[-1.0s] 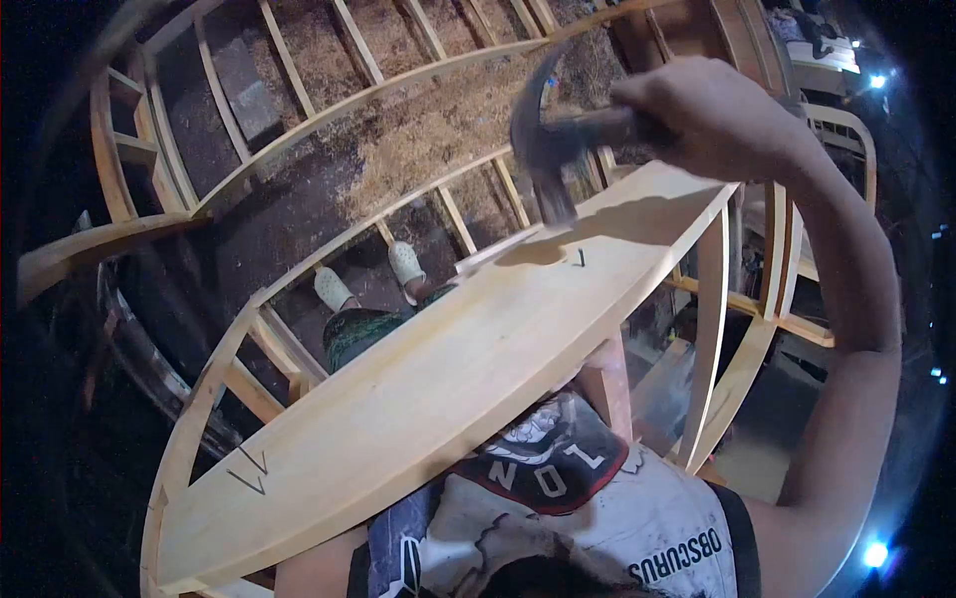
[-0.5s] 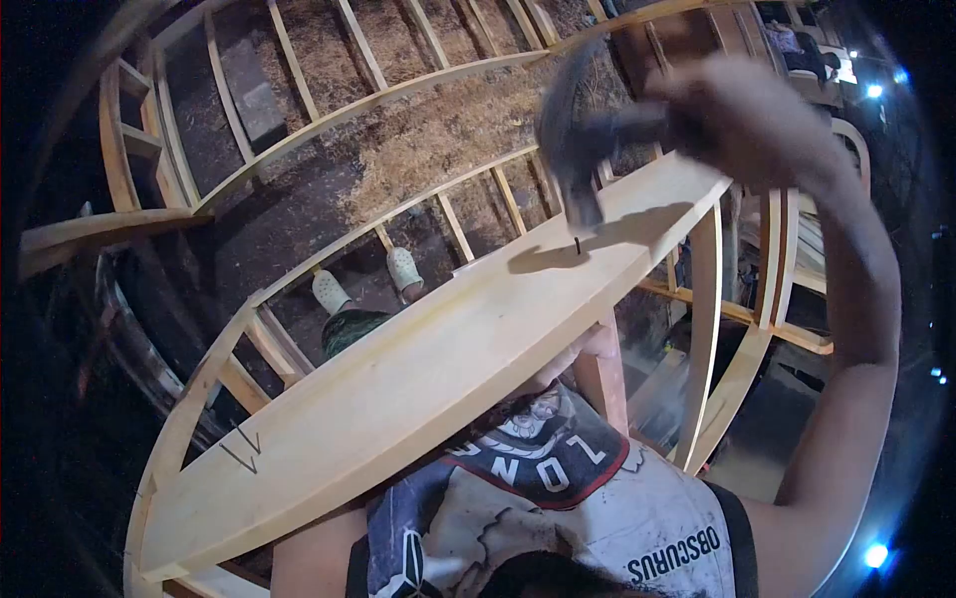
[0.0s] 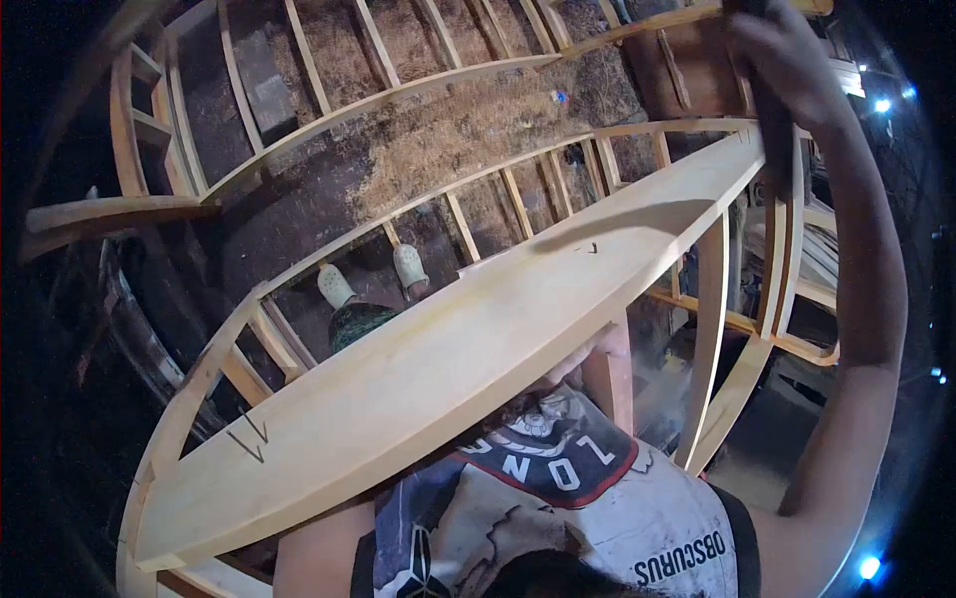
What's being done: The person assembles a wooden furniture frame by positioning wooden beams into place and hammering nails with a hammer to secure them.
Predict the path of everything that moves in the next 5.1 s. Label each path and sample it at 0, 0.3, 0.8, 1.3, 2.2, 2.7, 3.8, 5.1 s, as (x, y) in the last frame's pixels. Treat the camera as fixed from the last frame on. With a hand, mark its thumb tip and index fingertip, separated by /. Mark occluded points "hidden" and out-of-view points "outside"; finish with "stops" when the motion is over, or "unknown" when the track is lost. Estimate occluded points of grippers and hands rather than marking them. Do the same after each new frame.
claw hammer: (771, 105) (631, 18) (605, 73) (629, 170) (666, 498) (670, 465) (657, 459) (472, 342)
reddish wooden beam: (611, 378) (613, 380) (611, 390) (586, 366) (567, 371) (549, 310) (577, 328) (574, 316)
left hand: (602, 339)/(611, 323) (603, 338)/(613, 321) (605, 339)/(613, 322) (619, 333)/(627, 315) (604, 316)/(608, 288) (535, 112)/(536, 104) (609, 210)/(578, 167) (164, 254)/(124, 293)
right hand: (714, 60)/(702, 31) (709, 65)/(694, 41) (692, 135)/(680, 117) (709, 182)/(692, 167) (650, 493)/(650, 492) (648, 472)/(647, 471) (635, 465)/(656, 457) (462, 364)/(473, 345)

